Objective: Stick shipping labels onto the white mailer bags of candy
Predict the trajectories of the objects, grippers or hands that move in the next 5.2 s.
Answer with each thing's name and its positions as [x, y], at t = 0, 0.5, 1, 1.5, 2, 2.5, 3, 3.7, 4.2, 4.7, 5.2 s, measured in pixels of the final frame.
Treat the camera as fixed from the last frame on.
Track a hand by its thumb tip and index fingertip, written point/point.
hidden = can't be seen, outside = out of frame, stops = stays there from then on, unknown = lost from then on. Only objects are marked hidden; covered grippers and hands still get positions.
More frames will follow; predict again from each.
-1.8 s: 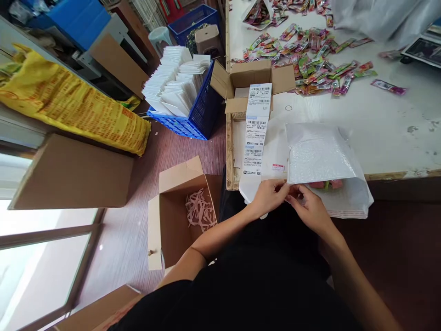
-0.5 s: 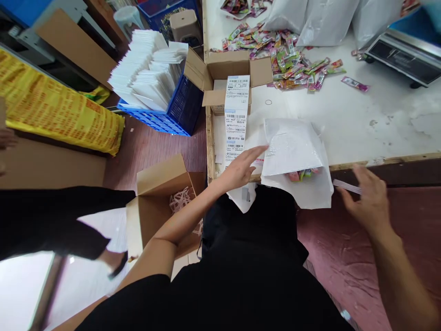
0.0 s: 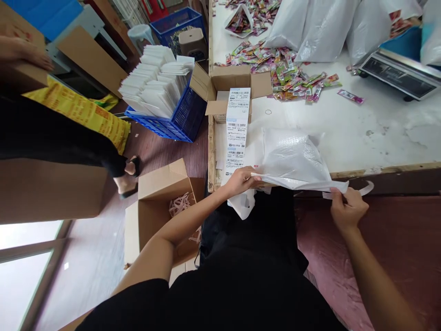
white bubble mailer bag: [295, 161] [290, 161] [302, 172] [285, 168] [285, 168] [285, 168] [285, 168] [290, 166] hidden hidden hidden
white bubble mailer bag: hidden hidden hidden hidden hidden hidden hidden hidden hidden [368, 96] [351, 111]
long strip of shipping labels: [237, 133] [237, 133] [232, 133] [224, 138] [220, 143] [231, 149] [223, 150] [222, 147] [223, 148] [225, 149] [227, 145]
printed shipping label: hidden hidden hidden hidden [221, 161] [235, 172] [290, 153] [293, 155] hidden hidden hidden
thin adhesive liner strip: [362, 190] [325, 206] [267, 204] [201, 199] hidden hidden hidden hidden hidden hidden hidden
left hand: [260, 177]/[261, 182] [265, 165]/[255, 169] [238, 138]/[241, 144] [196, 201]/[202, 199] [192, 175]/[192, 168] [236, 161]/[250, 166] [224, 162]/[232, 160] [226, 163]/[236, 164] [226, 163]/[234, 164] [228, 163]/[233, 164] [229, 166]/[230, 162]
right hand: [332, 189]/[331, 197] [320, 177]/[324, 187] [288, 186]/[289, 194] [214, 162]/[215, 164] [232, 146]/[233, 143] [240, 184]/[237, 184] [295, 128]/[300, 128] [304, 162]/[334, 159] unknown

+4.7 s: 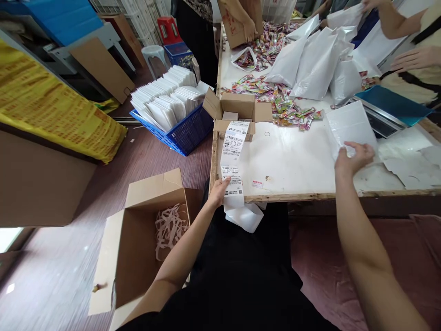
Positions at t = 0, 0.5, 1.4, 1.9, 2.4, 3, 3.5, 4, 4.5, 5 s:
white bubble mailer bag: [351, 131] [339, 141] [314, 187] [310, 191] [308, 192] [301, 183] [289, 179] [279, 177] stops
long strip of shipping labels: [232, 163] [234, 160] [241, 159] [241, 159] [241, 159] [241, 159] [235, 164] [234, 160] [239, 161] [237, 162]
printed shipping label: hidden hidden [238, 176] [238, 176] [238, 176] [238, 176] [234, 177] [232, 176] [236, 177] [235, 191]
thin adhesive liner strip: hidden hidden hidden [298, 231] hidden hidden [272, 219] [238, 219] [165, 222] hidden
left hand: [231, 177]/[236, 178] [232, 179]/[233, 176] [281, 198]/[273, 208] [272, 200]/[265, 211] [266, 195]/[283, 182] [275, 185]/[264, 189] [235, 163]/[228, 159] [233, 215]/[238, 208] [175, 221]/[167, 212] [231, 181]/[232, 185]
right hand: [337, 146]/[341, 143] [328, 152]/[333, 150] [296, 208]/[296, 205] [303, 229]/[302, 236] [363, 219]/[368, 200] unknown

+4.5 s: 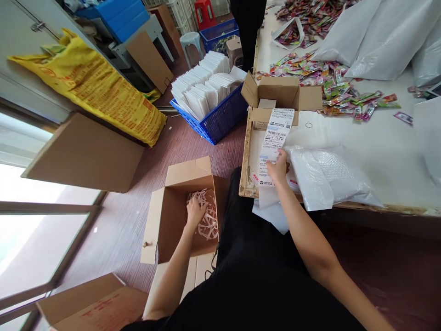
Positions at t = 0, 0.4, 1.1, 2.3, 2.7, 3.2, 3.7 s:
white bubble mailer bag: [429, 136] [429, 136] [429, 136] [429, 136] outside [364, 155] [365, 178]
long strip of shipping labels: [274, 152] [277, 153] [261, 142] [274, 138] [274, 141] [279, 141] [279, 141]
printed shipping label: [269, 168] [274, 184] [401, 187] hidden hidden hidden hidden
printed shipping label: hidden hidden hidden [268, 157] [268, 158] [273, 169] [273, 169]
left hand: [206, 203]/[199, 194] [269, 173]/[267, 177] [260, 162]/[266, 161] [262, 167]/[266, 171] [261, 168]/[267, 171] [288, 171]/[286, 157] [308, 199]/[306, 201]
right hand: [268, 163]/[276, 153] [282, 171]/[284, 163] [386, 146]/[399, 150] unknown

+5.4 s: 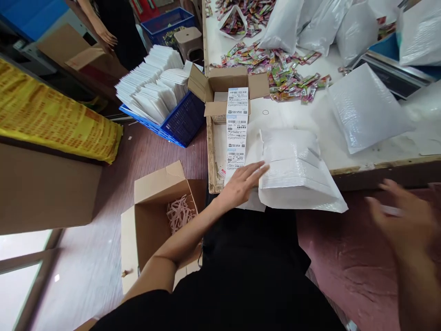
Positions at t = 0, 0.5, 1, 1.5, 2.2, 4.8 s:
white bubble mailer bag: [298, 171] [292, 160] [283, 159] [273, 159] [273, 159] hidden
white bubble mailer bag: [365, 109] [365, 109] [365, 109] [365, 109] [365, 109] [310, 127]
long strip of shipping labels: [236, 136] [236, 136] [236, 136] [235, 143] [225, 149] [226, 145]
printed shipping label: [235, 165] [235, 165] [235, 165] [232, 162] [226, 176] hidden
thin adhesive liner strip: [390, 211] [328, 212] [284, 212] [200, 203] hidden hidden
left hand: [254, 182]/[267, 171] [265, 169]/[257, 174] [224, 154]/[219, 151] [196, 201]/[201, 196] [216, 166]/[227, 170] [225, 165]/[215, 154]
right hand: [355, 206]/[348, 191] [323, 175]/[323, 184] [304, 189]/[308, 194] [228, 174]/[232, 170] [234, 170]/[234, 162] [331, 150]/[332, 146]

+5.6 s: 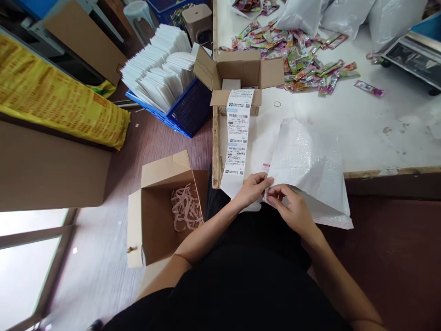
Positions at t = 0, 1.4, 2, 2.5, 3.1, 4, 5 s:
white bubble mailer bag: [309, 172] [301, 178] [307, 164] [301, 162] [272, 151] [272, 151] [299, 148]
long strip of shipping labels: [237, 138] [237, 138] [237, 138] [237, 138] [234, 139] [226, 124] [243, 128]
printed shipping label: [235, 159] [235, 159] [235, 159] [235, 159] [233, 157] [327, 149] [285, 149]
thin adhesive liner strip: hidden [365, 220] [339, 221] [322, 221] [274, 218] hidden [350, 211]
left hand: [278, 178]/[266, 187] [262, 199]/[269, 176] [265, 177]/[260, 181] [263, 161]/[259, 156] [240, 143]/[235, 141] [229, 149]/[232, 149] [302, 195]/[298, 164]
right hand: [269, 199]/[269, 199] [352, 209]/[365, 190] [338, 201]/[336, 209] [323, 188]/[322, 191] [260, 201]/[263, 207] [363, 134]/[352, 121] [347, 167]/[351, 164]

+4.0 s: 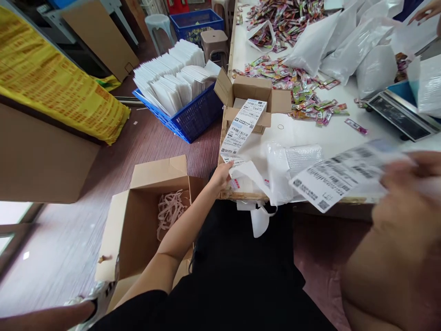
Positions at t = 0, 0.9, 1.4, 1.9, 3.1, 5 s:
white bubble mailer bag: [293, 167] [305, 170] [321, 182] hidden hidden hidden
white bubble mailer bag: hidden [389, 140] [389, 140] [389, 140] [339, 190] [344, 201]
long strip of shipping labels: [238, 138] [253, 143] stops
printed shipping label: [341, 175] [294, 168] [298, 177] hidden hidden hidden
left hand: [236, 161]/[238, 162] [301, 214]/[299, 183] [316, 213]/[320, 200] [305, 242]/[308, 237] [291, 185]/[288, 195] [283, 204]/[303, 213]
right hand: [365, 166]/[354, 154] [343, 191]/[345, 189] [337, 187]/[335, 184] unknown

